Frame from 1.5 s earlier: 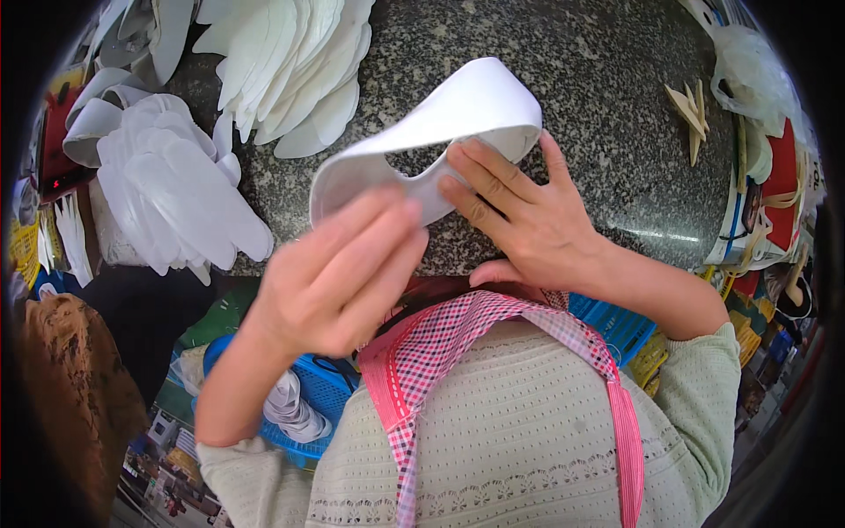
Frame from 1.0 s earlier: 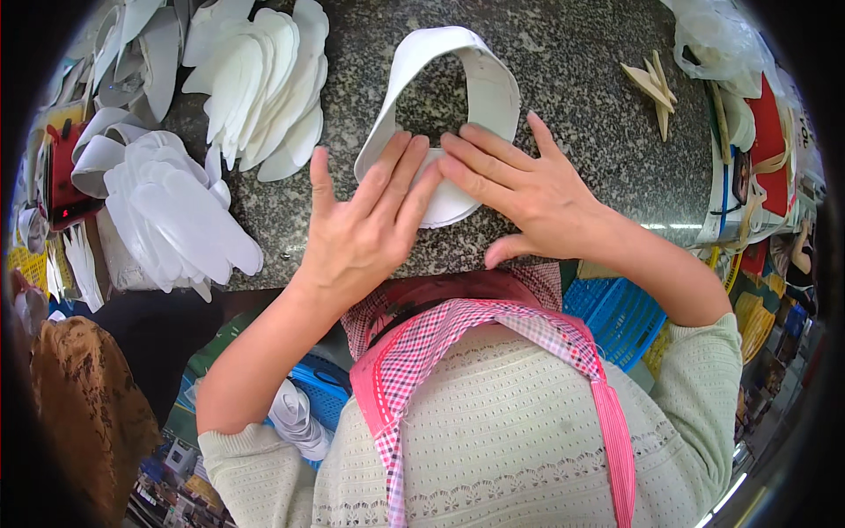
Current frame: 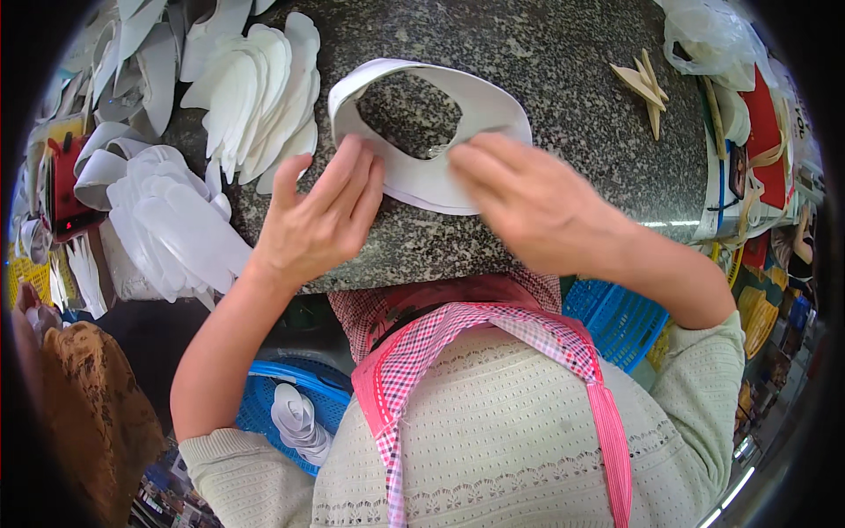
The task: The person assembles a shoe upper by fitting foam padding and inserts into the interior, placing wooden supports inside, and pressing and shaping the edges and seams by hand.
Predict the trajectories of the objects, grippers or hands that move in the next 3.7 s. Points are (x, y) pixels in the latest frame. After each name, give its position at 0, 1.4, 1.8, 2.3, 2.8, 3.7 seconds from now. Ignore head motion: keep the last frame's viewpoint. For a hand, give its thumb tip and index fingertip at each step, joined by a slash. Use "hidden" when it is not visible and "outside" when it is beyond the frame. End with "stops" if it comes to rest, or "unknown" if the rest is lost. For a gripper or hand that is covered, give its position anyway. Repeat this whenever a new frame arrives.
white shoe upper with rhinestone bow: (436, 139) (428, 140) (426, 126) (419, 114) (419, 115) (409, 121)
left hand: (358, 193)/(372, 165) (384, 220)/(400, 187) (394, 201)/(399, 185) (391, 165)/(394, 151) (387, 181)/(395, 164) (382, 153)/(381, 146)
right hand: (489, 210)/(477, 185) (447, 235)/(433, 206) (442, 234)/(434, 205) (439, 217)/(419, 181) (443, 221)/(421, 186) (435, 223)/(424, 185)

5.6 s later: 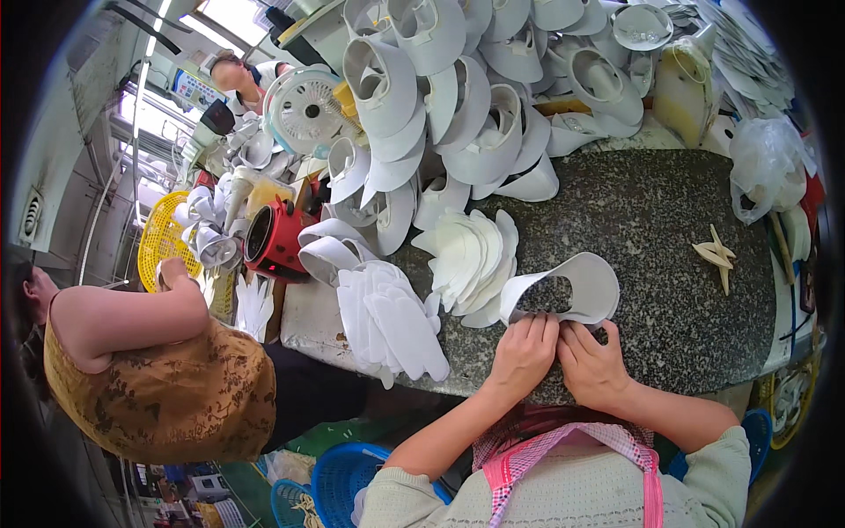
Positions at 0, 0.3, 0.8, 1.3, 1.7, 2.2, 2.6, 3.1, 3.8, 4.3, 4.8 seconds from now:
white shoe upper with rhinestone bow: (565, 290) (562, 287) (555, 304) (563, 302) (561, 305) (563, 300) (557, 312) (557, 312) (558, 302) (577, 300) (592, 297)
left hand: (548, 338)/(550, 315) (546, 323)/(547, 312) (536, 345)/(543, 323) (545, 348)/(548, 331) (538, 360)/(542, 336) (531, 359)/(545, 333) (513, 360)/(519, 336) (513, 351)/(519, 330) (512, 347)/(522, 327) (543, 336)/(547, 321) (547, 285)/(562, 296)
right hand: (568, 365)/(561, 338) (564, 362)/(561, 340) (568, 367)/(564, 354) (574, 353)/(562, 326) (580, 355)/(569, 332) (567, 361)/(557, 330) (568, 365)/(559, 331) (574, 354)/(569, 335) (566, 348)/(567, 337) (648, 288)/(643, 240) (639, 267)/(615, 267)

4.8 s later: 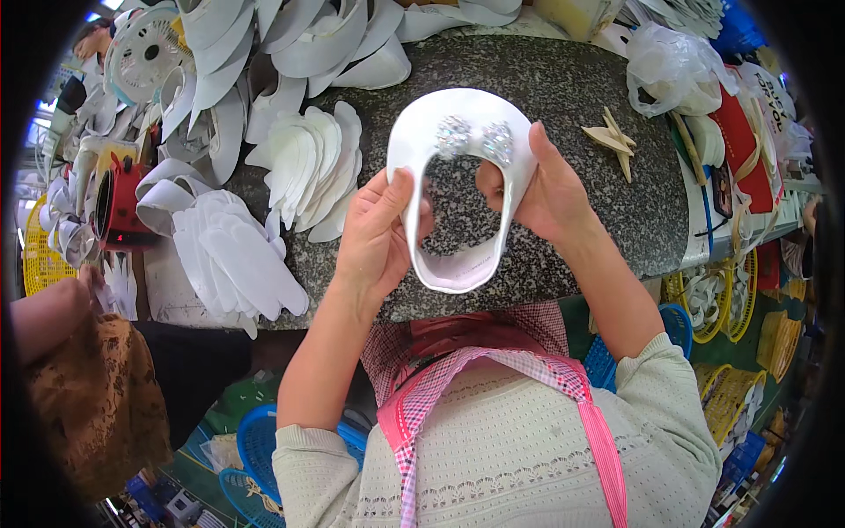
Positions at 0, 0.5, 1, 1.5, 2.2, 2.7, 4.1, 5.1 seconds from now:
white shoe upper with rhinestone bow: (461, 178) (449, 191) (465, 170) (465, 157) (471, 158) (475, 161) (479, 161) (453, 133)
left hand: (397, 169)/(420, 182) (394, 167)/(419, 168) (392, 158)/(386, 152) (467, 194)/(463, 200) (469, 176)/(458, 195) (443, 180)/(457, 208) (456, 201)/(448, 211) (408, 152)/(415, 144)
right hand: (520, 136)/(487, 140) (487, 147)/(461, 170) (478, 147)/(461, 161) (471, 167)/(459, 168) (475, 164)/(466, 165) (495, 146)/(473, 159) (476, 135)/(469, 141) (484, 116)/(449, 114)

